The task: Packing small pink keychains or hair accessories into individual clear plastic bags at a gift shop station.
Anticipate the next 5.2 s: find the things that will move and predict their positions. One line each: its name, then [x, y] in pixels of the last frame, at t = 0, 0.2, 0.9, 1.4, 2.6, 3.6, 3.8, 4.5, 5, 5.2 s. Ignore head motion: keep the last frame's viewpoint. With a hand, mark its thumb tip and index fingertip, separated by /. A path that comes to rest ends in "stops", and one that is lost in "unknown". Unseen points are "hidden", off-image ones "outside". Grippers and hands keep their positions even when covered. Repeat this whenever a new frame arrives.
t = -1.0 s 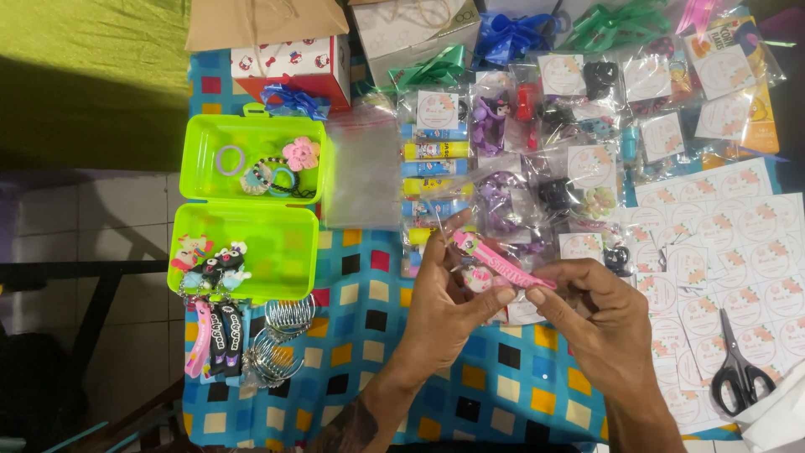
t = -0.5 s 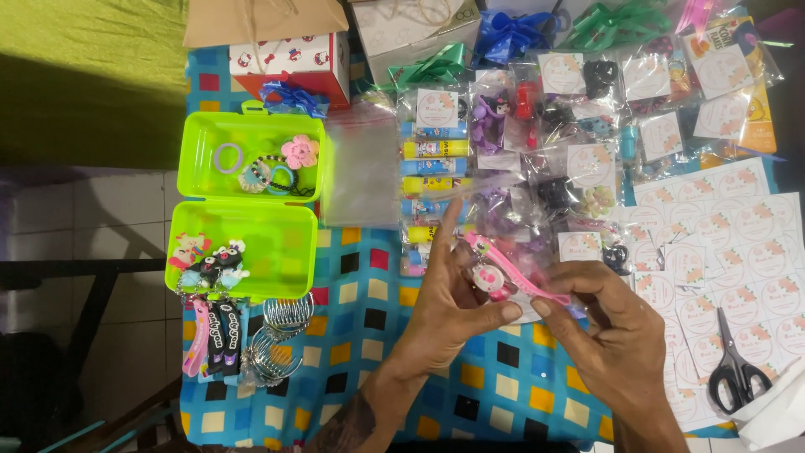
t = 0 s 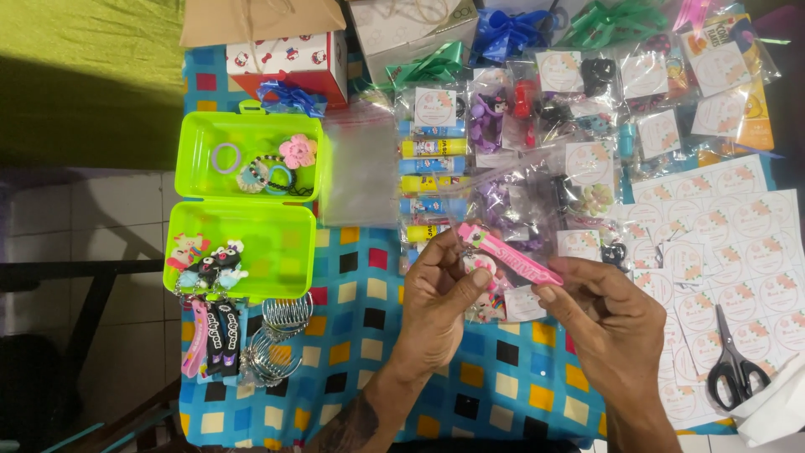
pink strap keychain in a clear plastic bag: [501, 258] [495, 266] [488, 273] [484, 278] [497, 273] [497, 272] [493, 274] [485, 279] stops
left hand: [485, 274]/[464, 235] [467, 254]/[462, 251] [437, 251]/[450, 232] [444, 252]/[454, 252] [493, 286]/[477, 239] [482, 279]/[469, 230] [464, 259]/[465, 249] [460, 261]/[467, 251] [462, 265]/[469, 251] [458, 262]/[463, 260]
right hand: [540, 290]/[551, 264] [542, 291]/[544, 269] [544, 283]/[535, 276] [520, 290]/[510, 284] [551, 292]/[546, 286] [526, 302]/[525, 280] [521, 304]/[521, 286] [524, 300]/[517, 291] stops

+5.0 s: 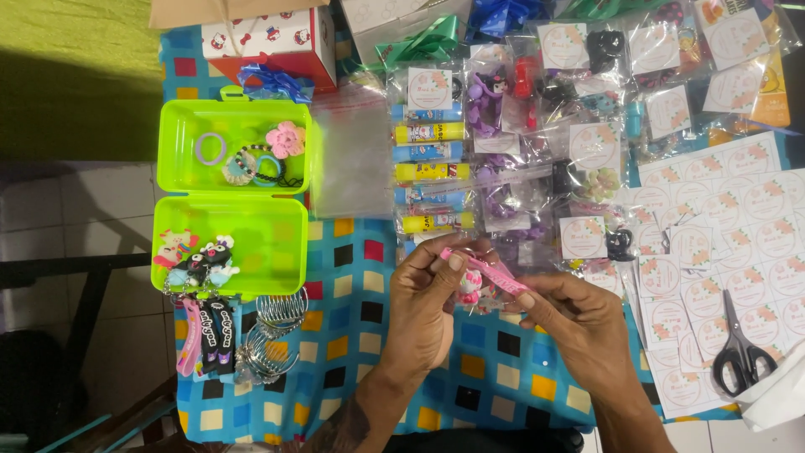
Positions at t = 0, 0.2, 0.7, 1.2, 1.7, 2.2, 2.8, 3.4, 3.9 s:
pink strap keychain in a clear plastic bag: [483, 273] [482, 274] [479, 278] [489, 287] [494, 311] [488, 307] [488, 306] [492, 309] [493, 312]
small white floral label: [658, 274] [658, 274] [658, 274] [658, 274] [658, 274] [658, 274] [664, 275] [625, 245] [567, 258]
left hand: [461, 257]/[468, 241] [456, 254]/[462, 251] [456, 255]/[461, 242] [469, 265]/[477, 246] [491, 294]/[499, 281] [487, 292]/[489, 273] [484, 291]/[487, 270] [487, 296]/[489, 274] [493, 295]/[497, 278]
right hand: [521, 295]/[515, 284] [521, 296]/[516, 282] [520, 300]/[513, 289] [522, 293]/[520, 284] [537, 274]/[544, 257] [696, 276]/[706, 255] [677, 280]/[678, 271] [649, 251]/[651, 241] [599, 259]/[596, 245]

